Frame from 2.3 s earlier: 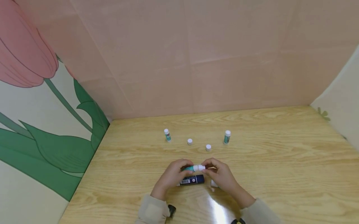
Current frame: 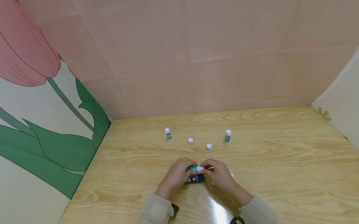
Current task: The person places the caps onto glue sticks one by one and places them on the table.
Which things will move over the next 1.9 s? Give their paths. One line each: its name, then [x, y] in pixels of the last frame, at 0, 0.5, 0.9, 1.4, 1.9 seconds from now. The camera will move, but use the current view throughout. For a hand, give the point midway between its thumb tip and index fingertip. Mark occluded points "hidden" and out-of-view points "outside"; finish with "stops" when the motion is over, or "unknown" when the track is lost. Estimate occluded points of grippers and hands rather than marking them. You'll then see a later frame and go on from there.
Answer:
green and white glue stick: [192, 169] [188, 168] [185, 168] [182, 168] [182, 169]
white glue stick cap: [200, 169] [196, 167] [193, 166] [190, 167] [190, 167]
left hand: [206, 169] [201, 168] [198, 168] [196, 169] [195, 169]
right hand: [209, 169] [216, 166] [222, 163] [226, 160] [226, 157]

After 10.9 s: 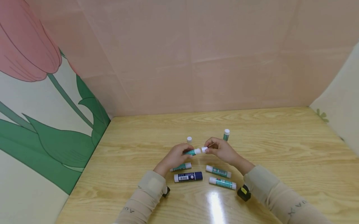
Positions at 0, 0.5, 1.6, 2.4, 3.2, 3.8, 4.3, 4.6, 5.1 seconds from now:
right hand: [214, 148] [213, 149] [212, 151] [211, 153] stops

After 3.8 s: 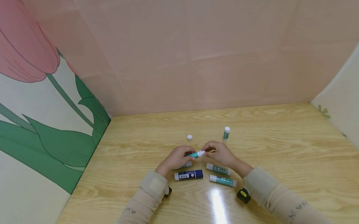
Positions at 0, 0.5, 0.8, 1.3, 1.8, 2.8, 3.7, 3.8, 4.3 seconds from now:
green and white glue stick: [194, 156] [193, 155] [194, 155] [194, 155] [194, 155] [192, 156] [185, 155] [184, 155] [182, 155]
white glue stick cap: [202, 153] [202, 153] [202, 153] [202, 153] [202, 154] [200, 154] [193, 153] [192, 153] [189, 153]
left hand: [206, 157] [206, 156] [206, 156] [206, 156] [207, 156] [204, 156] [198, 155] [197, 155] [194, 156]
right hand: [211, 153] [211, 153] [211, 153] [211, 153] [211, 153] [210, 154] [221, 152] [223, 151] [226, 150]

